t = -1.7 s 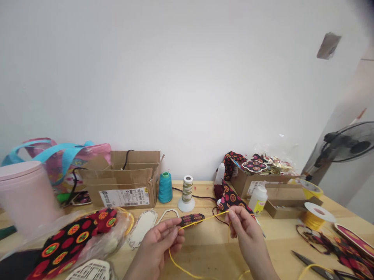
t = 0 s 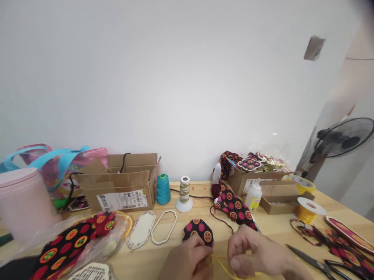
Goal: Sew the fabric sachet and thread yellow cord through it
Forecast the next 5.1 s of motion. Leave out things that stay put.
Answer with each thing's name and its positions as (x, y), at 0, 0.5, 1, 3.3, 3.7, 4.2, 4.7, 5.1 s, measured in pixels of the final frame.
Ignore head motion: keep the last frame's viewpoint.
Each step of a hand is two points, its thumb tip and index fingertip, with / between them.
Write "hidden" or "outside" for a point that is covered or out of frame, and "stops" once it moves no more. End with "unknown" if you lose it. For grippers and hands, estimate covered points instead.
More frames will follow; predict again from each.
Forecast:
patterned fabric sachet with wooden lattice frame: (198, 233) (203, 232) (199, 232) (195, 226) (198, 222) (188, 211) (184, 209) (190, 211)
yellow cord: (220, 262) (215, 258) (212, 255) (203, 230) (199, 227) (199, 230) (200, 231) (205, 234)
left hand: (204, 269)/(217, 254) (205, 252)/(214, 251) outside/(206, 271) (191, 229)/(201, 258) (186, 219)/(206, 234) (191, 221)/(191, 226) (195, 226)/(193, 220) (200, 229)/(201, 223)
right hand: (229, 256)/(235, 269) (219, 247)/(224, 259) (221, 254)/(217, 258) (211, 225)/(211, 230) (207, 228)/(208, 232) (206, 237)/(207, 244) (207, 234)/(205, 250) (202, 238)/(197, 239)

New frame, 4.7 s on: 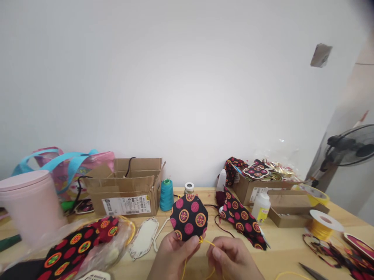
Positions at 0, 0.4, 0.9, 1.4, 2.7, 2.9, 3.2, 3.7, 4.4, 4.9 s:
patterned fabric sachet with wooden lattice frame: (189, 217) (196, 220) (198, 221) (196, 220) (194, 222) (197, 225) (201, 231) (198, 236) (172, 210) (179, 214)
yellow cord: (205, 242) (211, 246) (214, 247) (210, 242) (203, 245) (205, 246) (206, 246) (203, 244) (196, 246) (191, 247)
left hand: (201, 236)/(199, 230) (206, 240)/(207, 234) (206, 238)/(209, 239) (202, 234)/(207, 231) (195, 225)/(201, 228) (197, 229)/(201, 238) (201, 234)/(202, 246) (200, 234)/(205, 250) (179, 220)/(184, 218) (188, 226)/(189, 223)
right hand: (213, 247)/(210, 264) (208, 250)/(202, 251) (205, 246)/(211, 268) (212, 236)/(211, 238) (208, 244)/(200, 240) (209, 243)/(204, 246) (208, 244)/(207, 255) (206, 244)/(206, 252) unknown

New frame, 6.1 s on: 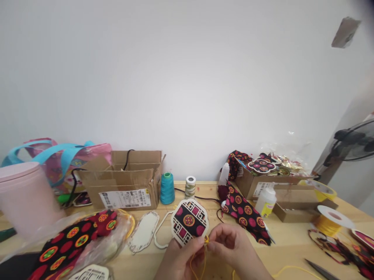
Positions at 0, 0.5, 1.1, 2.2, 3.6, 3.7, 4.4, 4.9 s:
patterned fabric sachet with wooden lattice frame: (189, 222) (190, 223) (190, 223) (188, 219) (181, 216) (179, 214) (182, 222) (185, 225)
yellow cord: (206, 243) (206, 245) (208, 244) (205, 236) (206, 231) (186, 246) (193, 241) (197, 238)
left hand: (206, 235)/(204, 232) (208, 240)/(205, 233) (209, 240)/(207, 234) (199, 238)/(195, 235) (189, 230)/(191, 222) (187, 227)/(188, 219) (187, 226)/(189, 216) (206, 247)/(205, 239)
right hand: (205, 244)/(210, 245) (205, 247)/(210, 247) (207, 240)/(211, 244) (208, 240)/(211, 240) (225, 228)/(222, 238) (234, 229)/(231, 242) unknown

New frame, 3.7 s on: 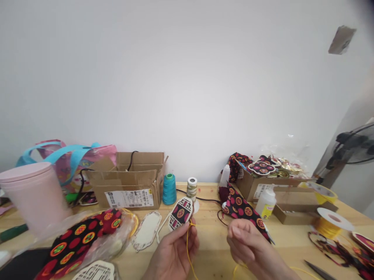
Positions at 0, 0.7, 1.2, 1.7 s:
patterned fabric sachet with wooden lattice frame: (181, 214) (184, 221) (187, 224) (191, 226)
yellow cord: (189, 243) (195, 239) (198, 237) (202, 240)
left hand: (188, 226)/(190, 219) (189, 225)/(191, 216) (207, 245)/(207, 238) (202, 237)/(201, 254)

